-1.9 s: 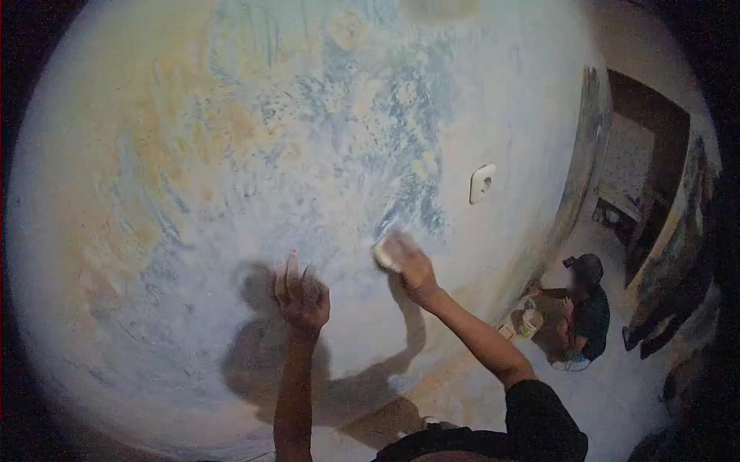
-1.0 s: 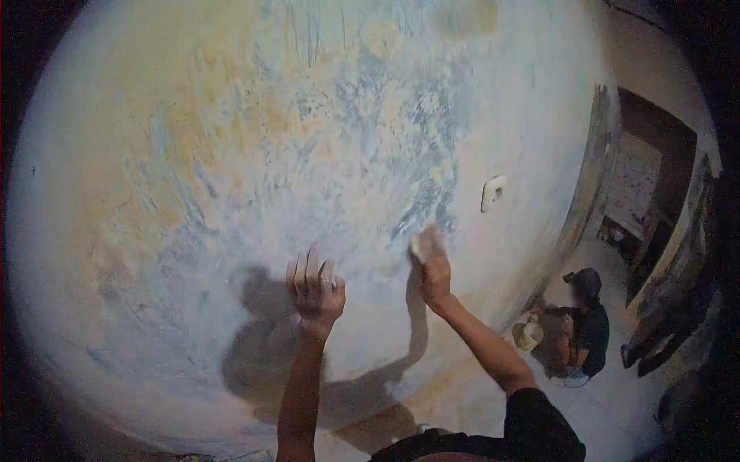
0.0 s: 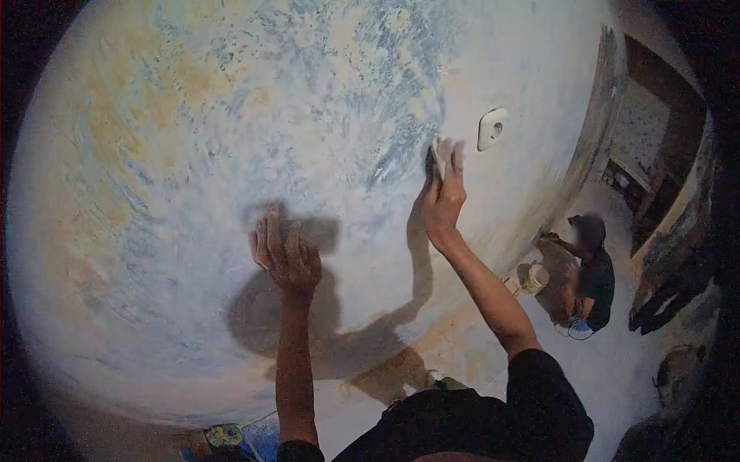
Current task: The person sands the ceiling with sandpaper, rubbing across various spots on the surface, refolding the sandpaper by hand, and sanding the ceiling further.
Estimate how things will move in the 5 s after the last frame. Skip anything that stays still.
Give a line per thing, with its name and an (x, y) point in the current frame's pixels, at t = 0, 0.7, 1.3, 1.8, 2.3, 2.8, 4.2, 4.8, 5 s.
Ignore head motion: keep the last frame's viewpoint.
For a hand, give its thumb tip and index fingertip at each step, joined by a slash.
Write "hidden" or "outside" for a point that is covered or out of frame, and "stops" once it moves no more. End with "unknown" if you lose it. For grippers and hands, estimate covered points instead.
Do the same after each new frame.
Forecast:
folded pale sandpaper: (439, 156) (374, 200) (391, 143) (363, 180) (374, 130) (401, 73) (410, 164) (403, 348) (453, 358)
lit cigarette: hidden hidden hidden hidden hidden hidden (281, 203) (320, 304) hidden
left hand: (302, 236)/(295, 223) (303, 237)/(294, 223) (300, 237)/(291, 223) (297, 233)/(290, 222) (294, 235)/(287, 223) (294, 239)/(287, 227) (298, 234)/(296, 216) (316, 289)/(314, 273) (369, 356)/(369, 345)
right hand: (417, 193)/(409, 174) (397, 202)/(370, 190) (405, 154)/(386, 128) (391, 185)/(363, 164) (377, 175)/(355, 156) (386, 127)/(363, 106) (393, 212)/(377, 195) (411, 355)/(398, 350) (451, 365)/(448, 356)

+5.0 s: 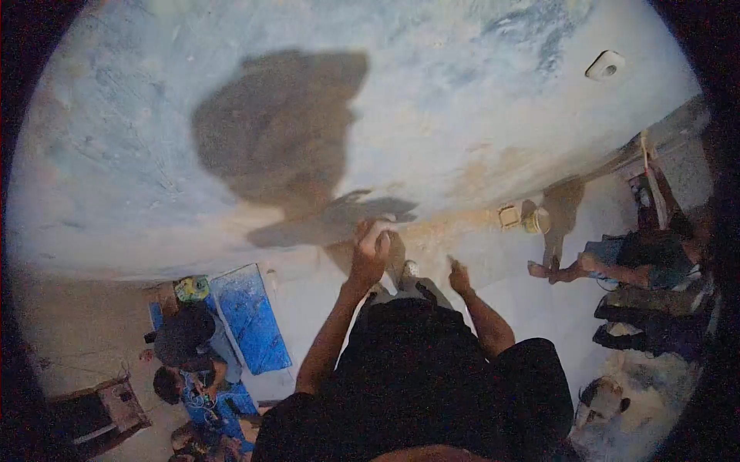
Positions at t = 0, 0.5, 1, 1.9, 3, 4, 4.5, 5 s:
folded pale sandpaper: (452, 262) (406, 252) (391, 274) (391, 275) (390, 275) (347, 209) (327, 165) (323, 165)
left hand: (388, 239)/(392, 225) (377, 257)/(376, 247) (382, 274)/(376, 262) (375, 267)/(369, 256) (383, 267)/(381, 256) (348, 223)/(355, 200) (318, 185)/(323, 165) (311, 176)/(308, 154)
right hand: (448, 269)/(447, 258) (416, 246)/(410, 237) (395, 269)/(396, 257) (396, 270)/(402, 253) (399, 261)/(399, 251) (387, 242)/(392, 219) (383, 237)/(391, 215) (385, 245)/(391, 227)

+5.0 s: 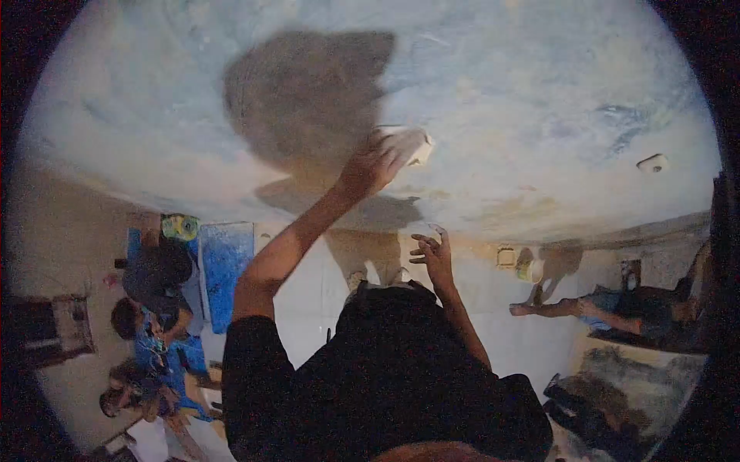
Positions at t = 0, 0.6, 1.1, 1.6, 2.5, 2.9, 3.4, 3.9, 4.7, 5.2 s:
folded pale sandpaper: (410, 144) (411, 139) (416, 145) (418, 144) (421, 149) (411, 132) (411, 139) (434, 157) (431, 164) (428, 158)
lit cigarette: (431, 231) (427, 236) (423, 240) (430, 241) (431, 244) hidden hidden hidden hidden (431, 185)
left hand: (392, 150)/(403, 129) (401, 155)/(412, 132) (410, 158)/(421, 137) (410, 156)/(424, 140) (408, 162)/(418, 142) (404, 154)/(409, 133) (401, 162)/(409, 140) (413, 164)/(425, 144) (411, 173)/(427, 153) (409, 171)/(420, 145)
right hand: (420, 242)/(429, 227) (421, 255)/(428, 240) (422, 255)/(426, 237) (425, 254)/(429, 238) (425, 257)/(427, 243) (423, 256)/(425, 243) (424, 258)/(427, 246) (425, 261)/(428, 248) (451, 178)/(441, 168) (453, 175)/(440, 171)

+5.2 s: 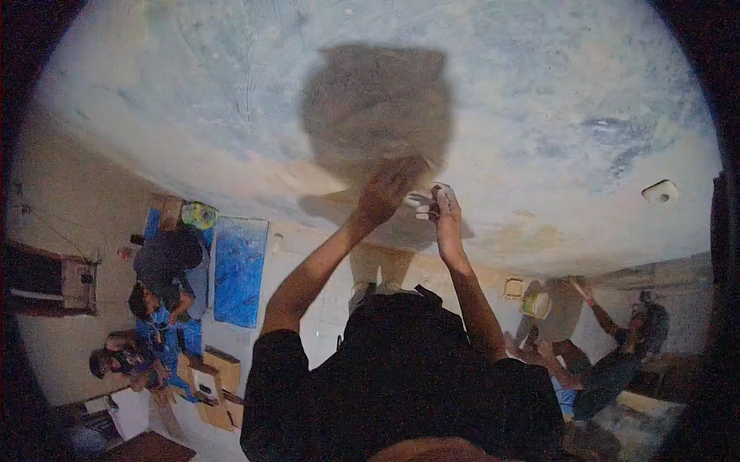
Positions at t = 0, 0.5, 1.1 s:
folded pale sandpaper: (416, 172) (410, 157) (445, 164)
lit cigarette: (420, 199) (424, 184) (449, 198)
left hand: (398, 183)/(409, 159) (404, 171)/(415, 148) (428, 171)/(446, 154)
right hand: (441, 191)/(431, 186) (441, 188)/(431, 183) (456, 203)/(451, 195)

